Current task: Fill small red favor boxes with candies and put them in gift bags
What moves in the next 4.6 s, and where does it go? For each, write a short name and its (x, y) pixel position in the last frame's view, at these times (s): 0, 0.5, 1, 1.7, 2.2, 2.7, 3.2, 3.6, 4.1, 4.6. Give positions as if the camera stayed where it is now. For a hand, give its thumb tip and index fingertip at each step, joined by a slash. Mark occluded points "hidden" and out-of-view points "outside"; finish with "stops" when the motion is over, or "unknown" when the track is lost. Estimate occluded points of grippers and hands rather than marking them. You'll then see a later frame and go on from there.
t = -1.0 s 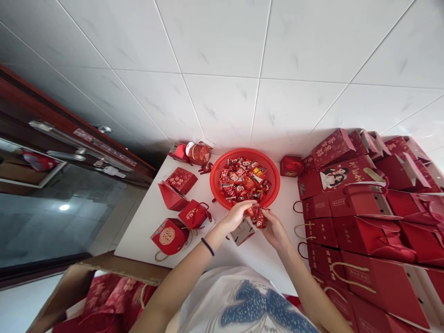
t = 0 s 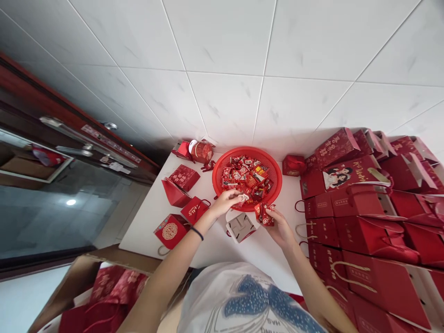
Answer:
small red favor box with red cord handles: (241, 227) (237, 230) (236, 235) (239, 234) (239, 235) (241, 239) stops
handful of red wrapped candies: (264, 215) (255, 237) (242, 227) (244, 230) (243, 232) (242, 236) hidden hidden hidden hidden
left hand: (243, 196)/(243, 196) (228, 231)/(232, 222) (224, 233)/(232, 223) (232, 242)/(236, 224) (237, 243)/(237, 226) (235, 248)/(237, 231) (237, 235)/(238, 222) (232, 234)/(236, 224) (236, 240)/(238, 229) (236, 238)/(238, 227)
right hand: (265, 210)/(263, 207) (251, 232)/(251, 230) (238, 225)/(240, 223) (247, 223)/(246, 221) (244, 228)/(243, 224) (253, 235)/(258, 221) (244, 238)/(246, 232) (244, 245)/(245, 234) (250, 236)/(253, 233) (251, 229)/(256, 235)

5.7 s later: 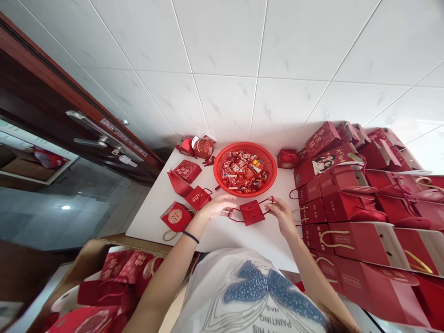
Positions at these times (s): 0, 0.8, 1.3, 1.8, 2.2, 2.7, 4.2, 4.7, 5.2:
small red favor box with red cord handles: (252, 213) (259, 209) (286, 195) (295, 149) stops
left hand: (236, 204)/(236, 199) (263, 209)/(264, 204) (243, 207)/(243, 205) (237, 204)/(237, 204) (236, 204)/(237, 203) (237, 205)/(238, 204) (239, 207)/(239, 207) (234, 202)/(234, 201) (218, 188)/(218, 188)
right hand: (267, 204)/(267, 200) (255, 209)/(254, 208) (302, 179)/(300, 182) (313, 125)/(308, 130) (294, 132)/(296, 136) (284, 149)/(300, 139) (271, 148)/(272, 148) (270, 153)/(271, 153) unknown

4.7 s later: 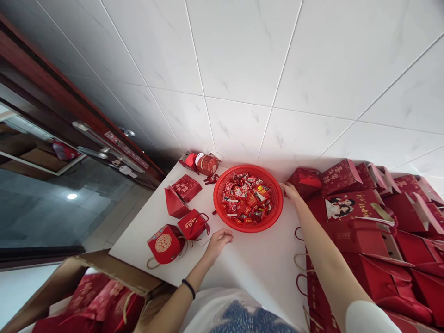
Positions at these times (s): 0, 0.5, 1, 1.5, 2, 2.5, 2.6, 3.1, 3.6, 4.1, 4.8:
small red favor box with red cord handles: (192, 225) (192, 225) (192, 225) (196, 223) (198, 227) (214, 256) (216, 257) (224, 253) (223, 254) (230, 247) (228, 250)
left hand: (231, 237)/(232, 236) (215, 221)/(216, 219) (163, 227)/(164, 223) (199, 235)/(197, 217) (200, 237)/(201, 217) (214, 251)/(218, 230) (214, 247)/(221, 231) (220, 243)/(223, 237) (208, 258)/(221, 231) (214, 250)/(223, 226) (216, 226)/(217, 218)

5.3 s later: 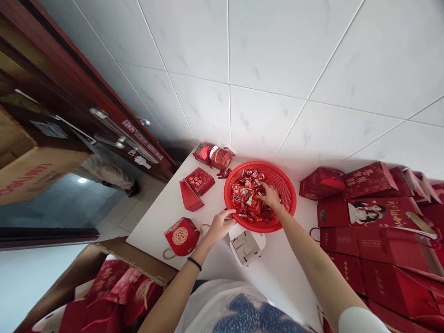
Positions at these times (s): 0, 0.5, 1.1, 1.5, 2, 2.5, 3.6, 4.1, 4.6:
handful of red wrapped candies: hidden hidden (243, 207) (245, 212) (240, 209) (239, 210) (242, 211) (243, 226) (245, 243)
flat red snack packet: hidden hidden hidden hidden hidden hidden (272, 203) (253, 224) (262, 244)
left hand: (234, 220)/(237, 212) (235, 219)/(238, 215) (251, 208)/(244, 211) (249, 207)/(248, 205) (241, 202)/(240, 201) (240, 203)/(240, 202) (243, 206)/(243, 203) (249, 211)/(253, 213) (250, 240)/(255, 229)
right hand: (257, 196)/(258, 184) (269, 200)/(267, 196) (265, 216)/(267, 202) (258, 216)/(259, 205) (253, 206)/(255, 196) (274, 194)/(271, 185) (275, 198)/(277, 201) (253, 237)/(252, 236) (264, 244)/(264, 239)

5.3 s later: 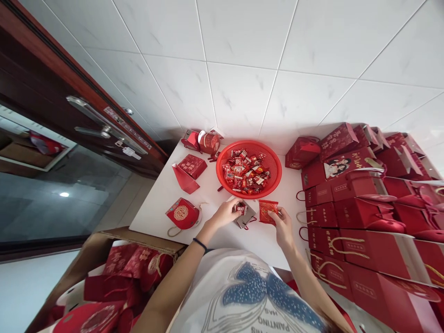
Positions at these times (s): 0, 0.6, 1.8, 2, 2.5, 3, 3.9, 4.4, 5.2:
small red favor box with red cord handles: (245, 216) (241, 214) (241, 214) (241, 218) (243, 218) (241, 218) (242, 220) (242, 218) (259, 213)
flat red snack packet: (268, 212) (249, 204) (240, 214) (240, 218) hidden hidden hidden hidden hidden
left hand: (240, 212)/(246, 202) (227, 212)/(230, 202) (225, 217)/(229, 195) (228, 223)/(234, 200) (237, 237)/(241, 217) (241, 216)/(239, 207) (242, 217)/(230, 199) (233, 209)/(233, 204) (269, 223)/(273, 210)
right hand: (268, 210)/(271, 210) (250, 205)/(247, 202) (254, 216)/(256, 208) (250, 220)/(253, 211) (249, 218)/(253, 203) (250, 224)/(245, 215) (265, 219)/(265, 211) (267, 216)/(266, 219) (263, 216)/(260, 209)

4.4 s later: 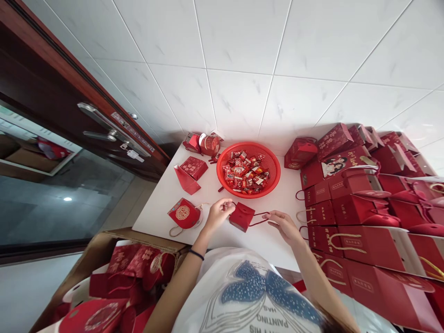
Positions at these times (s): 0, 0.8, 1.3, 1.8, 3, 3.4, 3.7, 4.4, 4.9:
small red favor box with red cord handles: (242, 216) (257, 211) (291, 193) (293, 170) stops
red favor box with round gold emblem: (184, 214) (184, 214) (184, 214) (184, 214) (184, 214) (185, 215) (183, 211) (232, 213) (239, 216)
left hand: (233, 208)/(233, 203) (268, 220)/(271, 208) (254, 209)/(254, 205) (226, 203)/(225, 201) (192, 207)/(192, 206) (187, 230)/(171, 214) (191, 219)/(186, 209) (229, 202)/(225, 212) (232, 209)/(234, 206)
right hand: (266, 214)/(265, 218) (262, 213)/(259, 207) (303, 177)/(300, 175) (299, 163)/(300, 161) (290, 170)/(299, 164) (276, 182)/(280, 173) (261, 190)/(262, 181) (237, 215)/(235, 212) (252, 213)/(245, 211)

